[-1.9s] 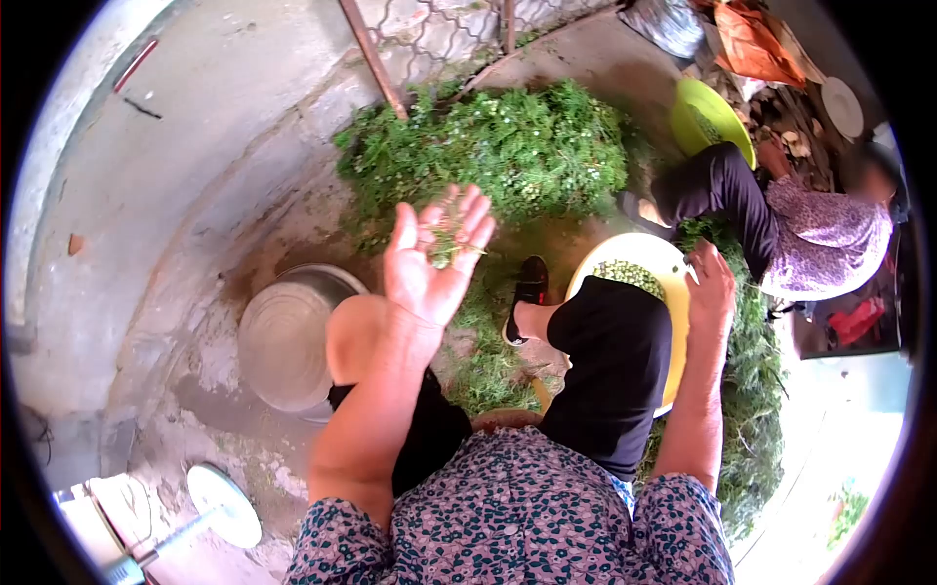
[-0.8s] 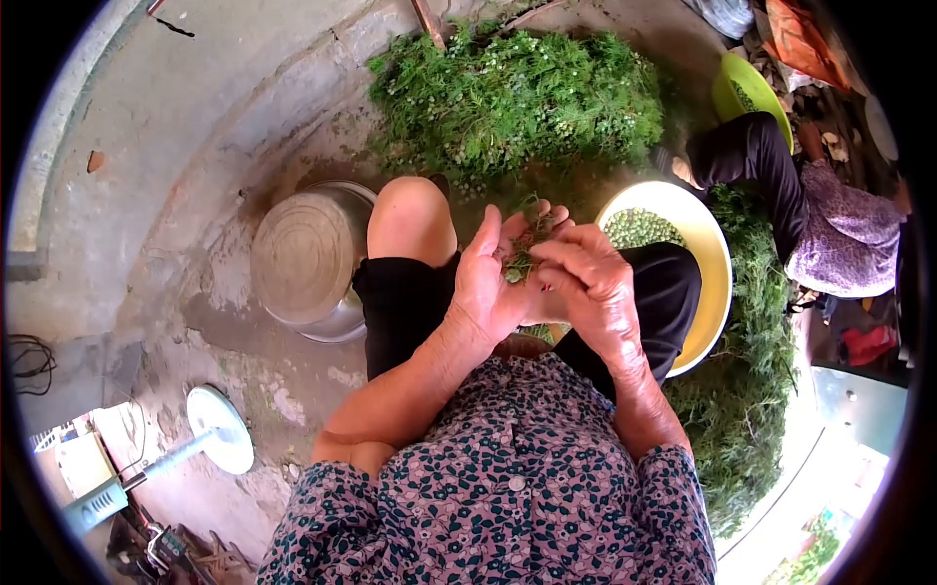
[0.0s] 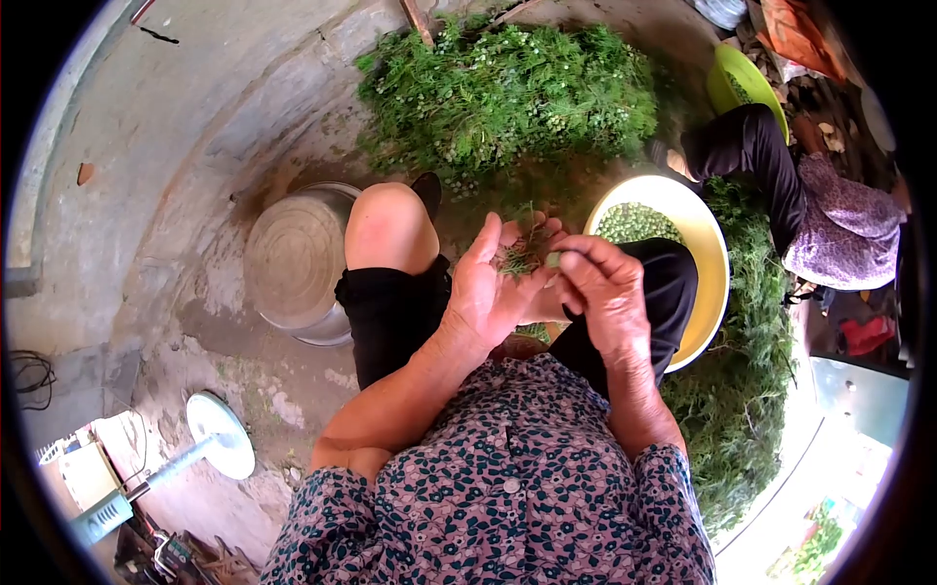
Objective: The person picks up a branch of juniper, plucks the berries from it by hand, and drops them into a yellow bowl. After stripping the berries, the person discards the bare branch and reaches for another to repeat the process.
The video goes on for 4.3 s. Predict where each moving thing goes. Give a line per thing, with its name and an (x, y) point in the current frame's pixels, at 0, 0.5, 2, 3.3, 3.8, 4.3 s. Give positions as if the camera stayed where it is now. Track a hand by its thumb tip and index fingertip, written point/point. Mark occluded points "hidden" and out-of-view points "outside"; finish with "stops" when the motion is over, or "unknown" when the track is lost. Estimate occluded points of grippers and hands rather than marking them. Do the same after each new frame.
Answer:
large juniper branch: hidden hidden hidden (504, 201) (501, 237) (506, 246)
left hand: (488, 215)/(535, 219) (535, 287)/(531, 267) (426, 78)/(419, 74) (525, 235)/(522, 222) (521, 269)/(523, 251) (517, 263)/(513, 251)
right hand: (567, 258)/(557, 249) (718, 237)/(720, 223) (496, 234)/(502, 237) (550, 252)/(562, 238) (533, 255)/(535, 258) (552, 258)/(556, 236)

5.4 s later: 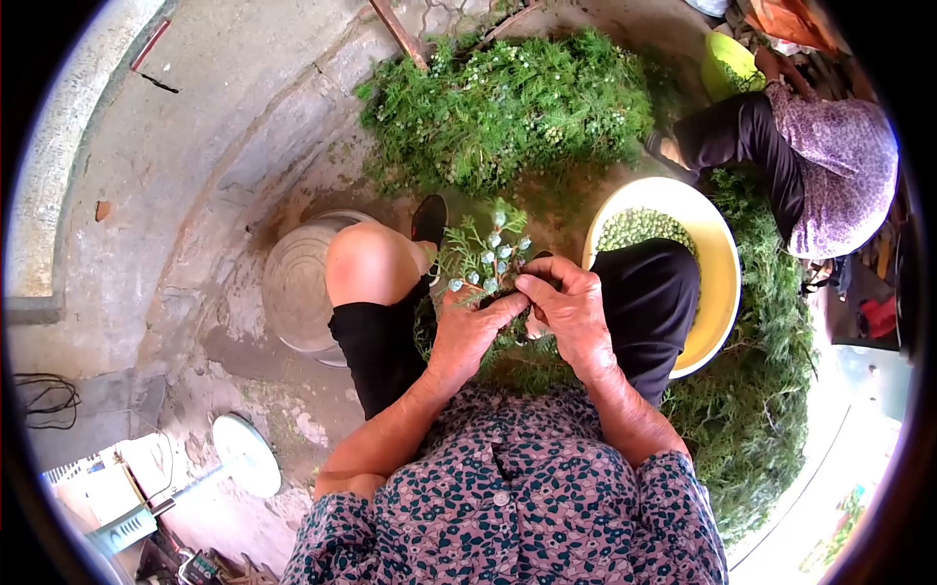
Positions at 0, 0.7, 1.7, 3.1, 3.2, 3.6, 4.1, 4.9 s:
large juniper branch: (493, 275) (499, 271) (514, 276) (524, 328) (523, 332) (538, 324) (540, 305) (543, 303)
left hand: (524, 294)/(522, 280) (505, 284)/(507, 282) (521, 288)/(521, 284) (520, 302)/(514, 313) (518, 305)/(515, 313) (537, 294)/(541, 299) (530, 273)/(541, 272) (547, 285)/(544, 307)
right hand: (520, 281)/(524, 278) (525, 291)/(523, 285) (549, 287)/(553, 267) (519, 305)/(530, 281) (520, 301)/(529, 282) (625, 277)/(628, 268) (722, 284)/(721, 267) (571, 266)/(575, 251)

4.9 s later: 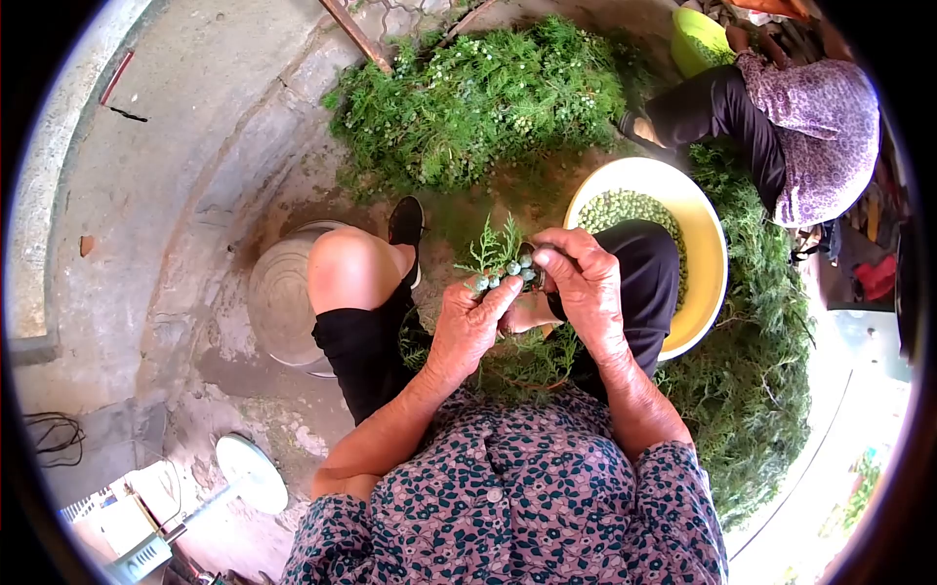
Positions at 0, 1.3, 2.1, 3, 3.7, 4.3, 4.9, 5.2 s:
large juniper branch: (512, 300) (511, 313) (508, 348) (511, 345) (490, 264) (496, 241) (509, 247) (529, 265)
left hand: (515, 280)/(515, 304) (509, 288)/(511, 308) (514, 289)/(513, 307) (513, 290)/(511, 297) (401, 206)/(415, 211) (387, 207)/(409, 210) (402, 206)/(429, 208) (418, 208)/(423, 206)
right hand: (538, 259)/(542, 243) (531, 271)/(527, 268) (497, 295)/(499, 277) (509, 289)/(511, 276) (720, 263)/(715, 249) (666, 261)/(662, 245) (525, 317)/(525, 296) (580, 315)/(589, 333)

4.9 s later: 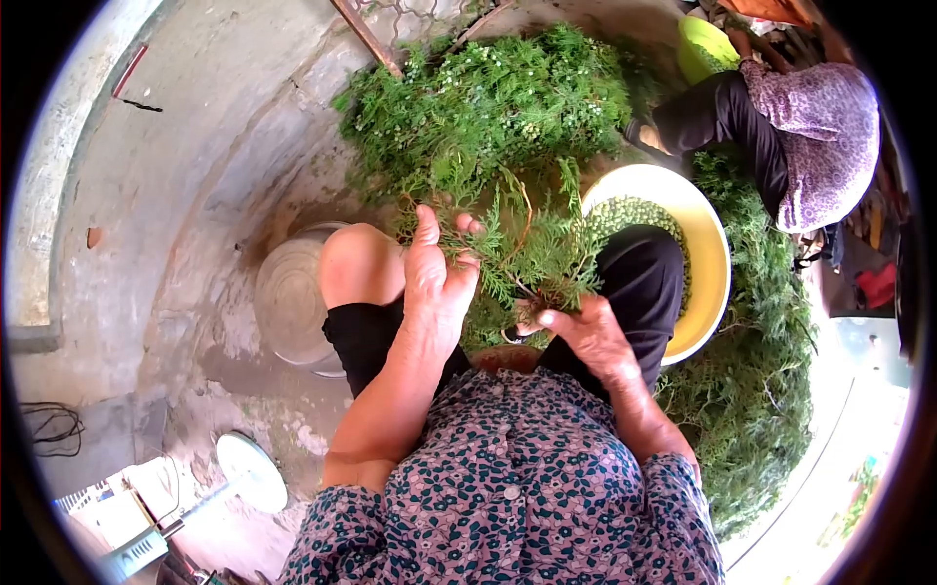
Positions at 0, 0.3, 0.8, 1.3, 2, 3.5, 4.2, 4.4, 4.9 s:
large juniper branch: (520, 246) (539, 263) hidden hidden hidden hidden hidden hidden hidden
feathery juniper branch: hidden hidden hidden hidden hidden (377, 97) (452, 76) (425, 34) (323, 70)
left hand: (416, 203)/(443, 206) (431, 206)/(436, 204) (365, 181)/(372, 175) (330, 111)/(339, 112) (480, 138)/(476, 125) (368, 138)/(373, 122) (408, 114)/(400, 108) (384, 69)/(389, 71) (351, 53)/(356, 54)
right hand: (534, 314)/(534, 295) (588, 312)/(597, 330) (781, 402)/(778, 398) (596, 170)/(589, 165) (469, 135)/(467, 135) (395, 106)/(396, 97) (487, 83)/(489, 79) (470, 53)/(474, 48) (408, 71)/(407, 52)

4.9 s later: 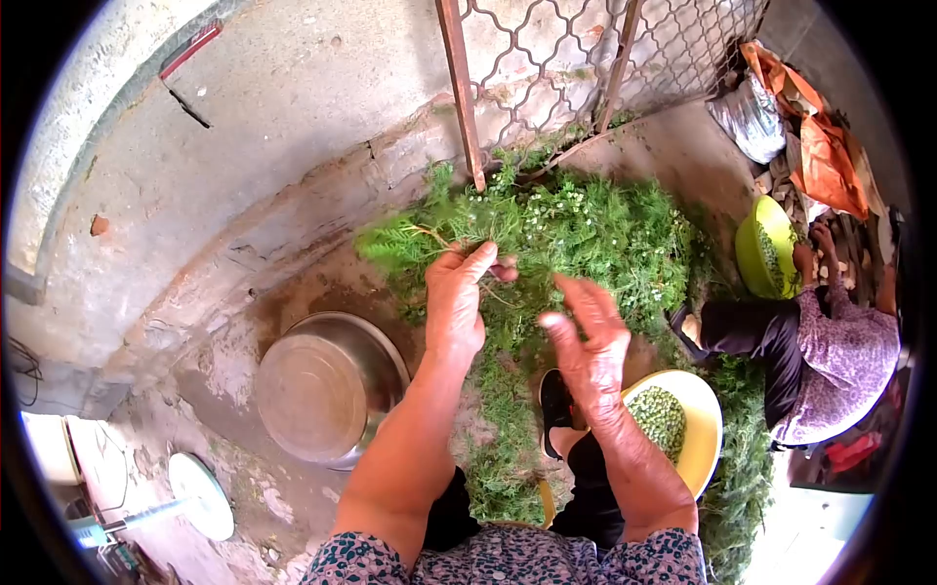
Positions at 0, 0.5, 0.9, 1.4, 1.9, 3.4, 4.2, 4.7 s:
feathery juniper branch: (447, 246) (525, 253) (548, 279) (571, 288) (584, 290) (510, 273) (526, 263) (567, 283)
left hand: (491, 242)/(495, 244) (557, 273)/(557, 276) (581, 298)/(580, 290) (600, 316)/(594, 320) (595, 309)/(598, 316) (472, 242)/(490, 241) (553, 288)/(547, 273) (583, 309)/(584, 296)
right hand: (553, 314)/(561, 289) (581, 268)/(571, 250) (618, 280)/(603, 277) (607, 294)/(612, 281) (619, 283)/(606, 281) (589, 309)/(574, 328) (589, 308)/(582, 311) (609, 304)/(600, 282)

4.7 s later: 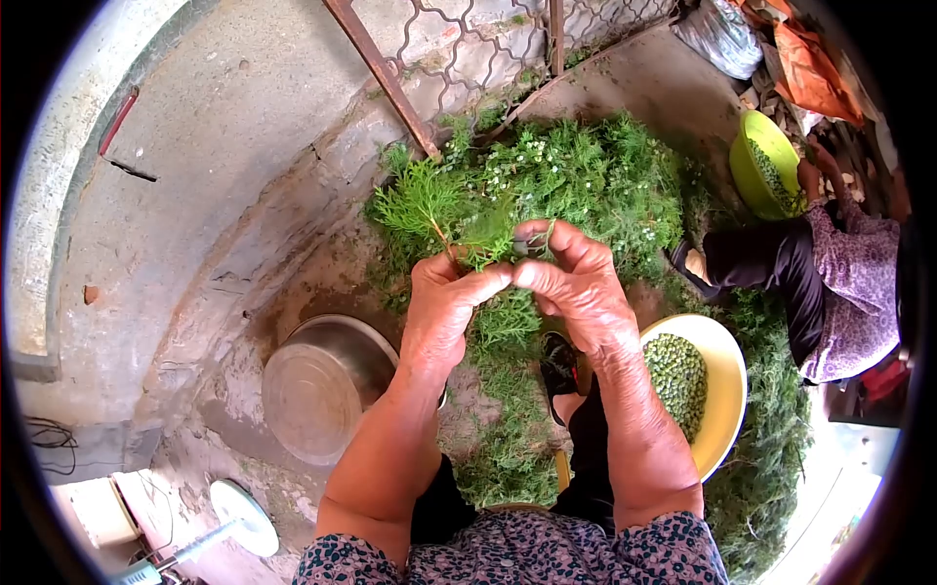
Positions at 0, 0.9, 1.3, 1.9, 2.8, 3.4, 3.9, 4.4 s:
feathery juniper branch: (471, 246) (494, 296) (436, 251) (434, 301) (772, 393) hidden hidden hidden
handful of juniper berries: hidden (564, 264) (614, 249) hidden hidden (610, 269) (466, 274) (417, 262)
left hand: (505, 272)/(504, 256) (436, 238)/(460, 237) (384, 231)/(405, 216) (360, 222)/(374, 247) (404, 231)/(416, 227) (448, 234)/(487, 231) (429, 236)/(463, 229) (366, 229)/(412, 218)
right hand: (518, 262)/(515, 236) (577, 222)/(559, 236) (624, 202)/(609, 209) (491, 309)/(489, 292) (775, 447)/(776, 441) (647, 240)/(612, 250) (539, 209)/(487, 214) (477, 359)/(467, 330)

